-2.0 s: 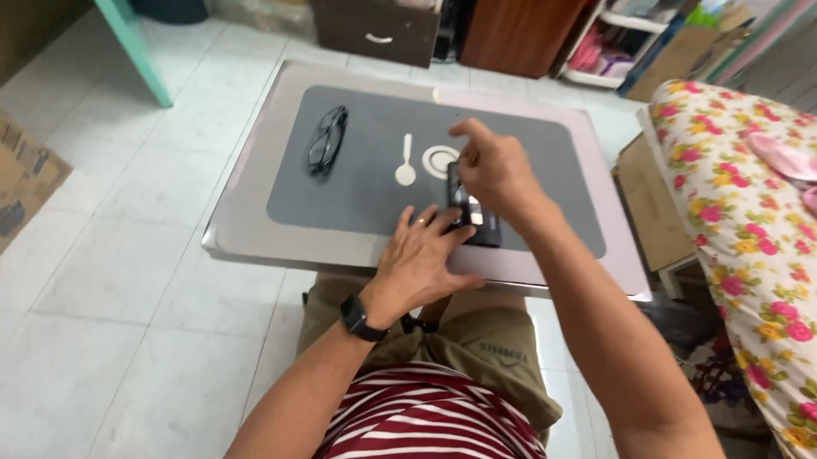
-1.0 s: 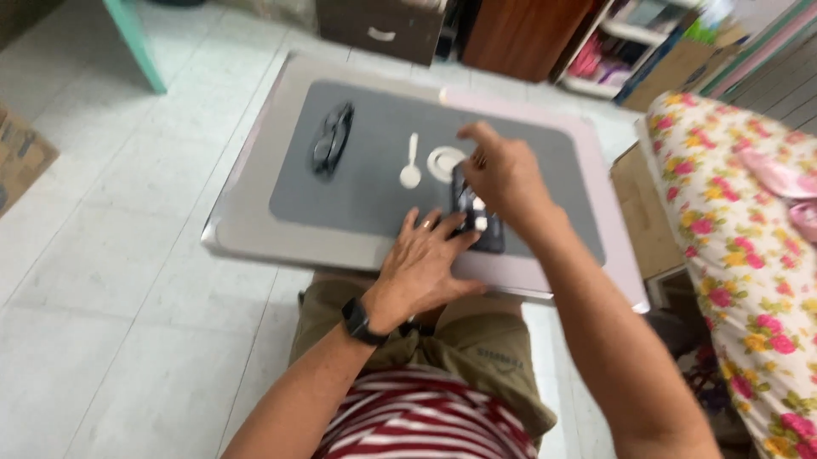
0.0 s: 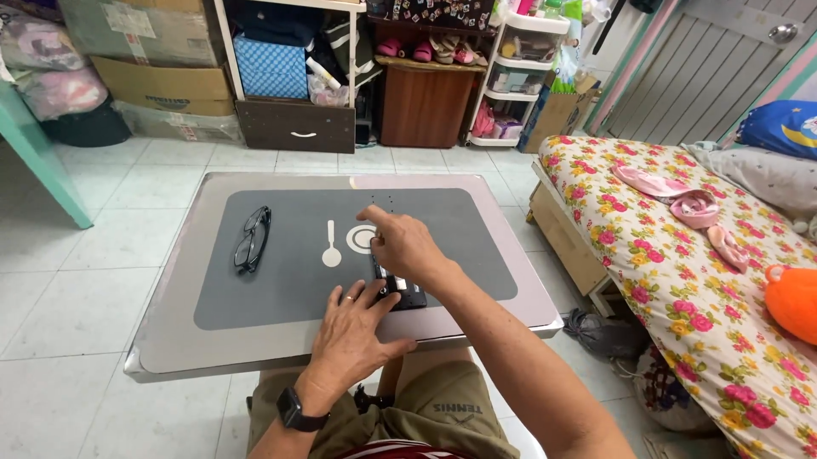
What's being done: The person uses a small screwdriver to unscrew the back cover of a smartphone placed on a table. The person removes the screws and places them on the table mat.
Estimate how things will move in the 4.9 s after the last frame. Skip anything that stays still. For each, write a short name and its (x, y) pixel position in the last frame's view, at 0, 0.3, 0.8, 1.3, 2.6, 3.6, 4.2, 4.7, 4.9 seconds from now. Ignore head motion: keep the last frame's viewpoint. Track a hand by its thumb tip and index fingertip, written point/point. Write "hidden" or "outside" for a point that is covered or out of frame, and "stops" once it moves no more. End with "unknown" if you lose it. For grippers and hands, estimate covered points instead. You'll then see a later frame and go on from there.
right hand: (387, 239)/(361, 219) (382, 235)/(366, 218) (380, 233)/(376, 217) (384, 234)/(371, 215) (385, 235)/(371, 219) (387, 239)/(388, 237) (382, 231)/(378, 228) (382, 239)/(372, 221) (376, 236)/(368, 220)

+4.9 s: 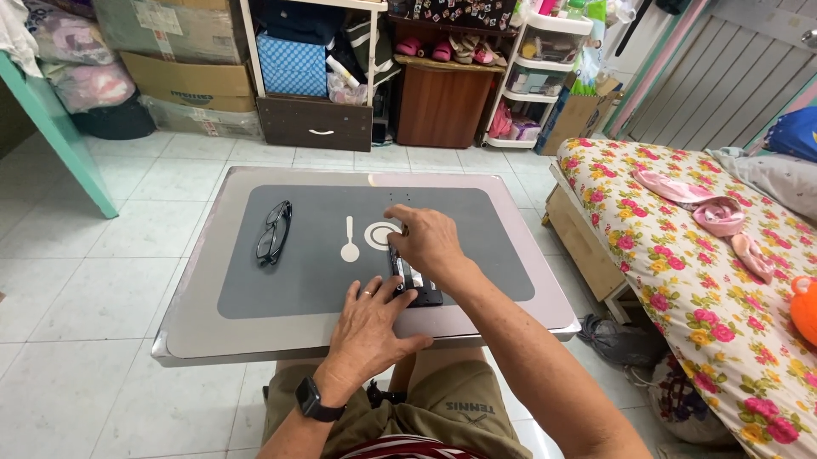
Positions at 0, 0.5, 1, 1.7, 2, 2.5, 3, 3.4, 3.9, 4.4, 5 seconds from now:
right hand: (395, 233)/(387, 217) (401, 234)/(384, 197) (401, 237)/(381, 223) (397, 236)/(376, 208) (405, 237)/(376, 218) (404, 239)/(376, 220) (403, 237)/(383, 206) stops

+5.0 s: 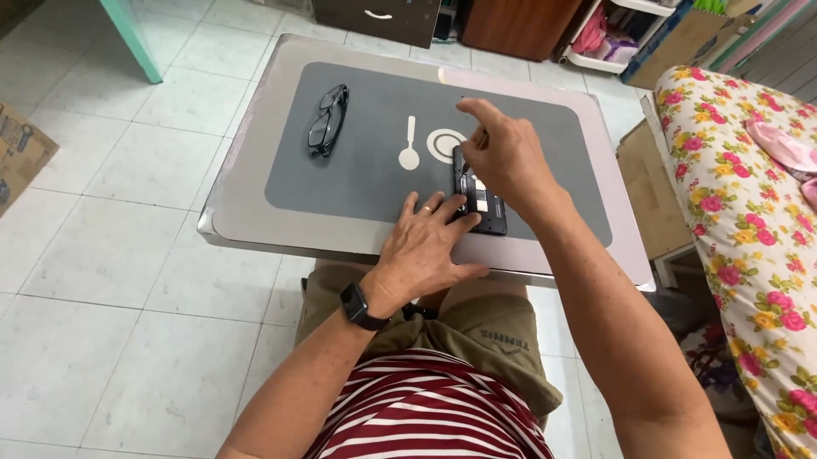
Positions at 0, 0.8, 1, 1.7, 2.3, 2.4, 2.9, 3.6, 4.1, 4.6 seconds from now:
right hand: (474, 148)/(460, 106) (472, 143)/(465, 114) (475, 146)/(466, 116) (472, 154)/(462, 116) (446, 158)/(488, 103) (451, 154)/(492, 105) (473, 152)/(488, 125) (476, 139)/(477, 119) (466, 144)/(464, 112) (480, 149)/(460, 118)

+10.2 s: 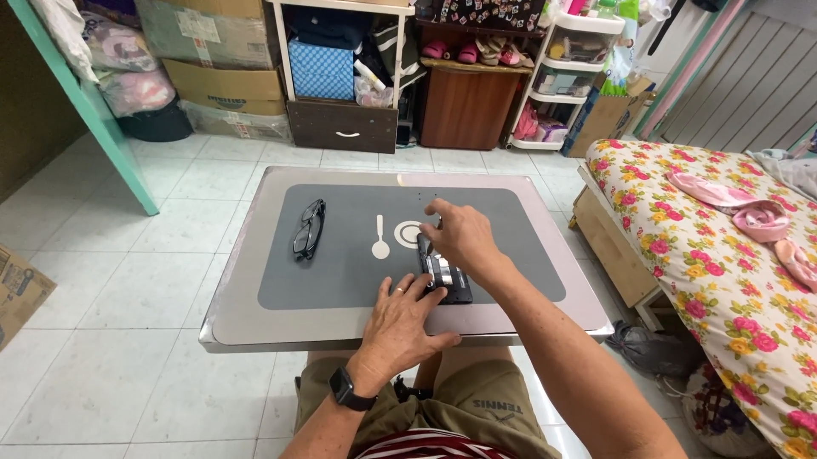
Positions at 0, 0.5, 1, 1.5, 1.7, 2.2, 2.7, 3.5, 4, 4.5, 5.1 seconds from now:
right hand: (425, 224)/(430, 214) (431, 235)/(418, 213) (427, 239)/(410, 219) (423, 231)/(419, 214) (425, 236)/(418, 216) (423, 231)/(435, 220) (426, 237)/(409, 208) (426, 239)/(406, 208) (428, 235)/(417, 210) (430, 233)/(422, 211) (430, 237)/(414, 214)

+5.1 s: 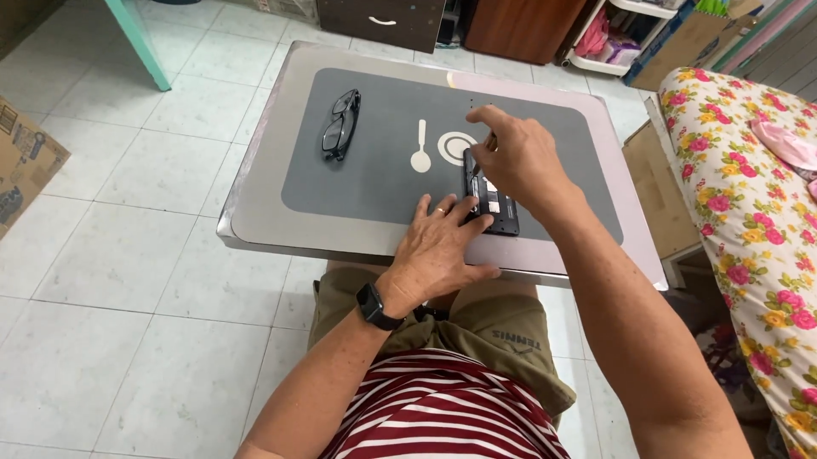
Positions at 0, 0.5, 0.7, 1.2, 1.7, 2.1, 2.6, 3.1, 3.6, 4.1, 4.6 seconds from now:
right hand: (484, 152)/(469, 121) (489, 143)/(483, 120) (482, 153)/(475, 121) (483, 156)/(470, 127) (494, 143)/(485, 126) (482, 145)/(478, 122) (493, 148)/(471, 123) (493, 148)/(461, 119) (482, 150)/(476, 122) (485, 140)/(480, 123) (496, 150)/(473, 116)

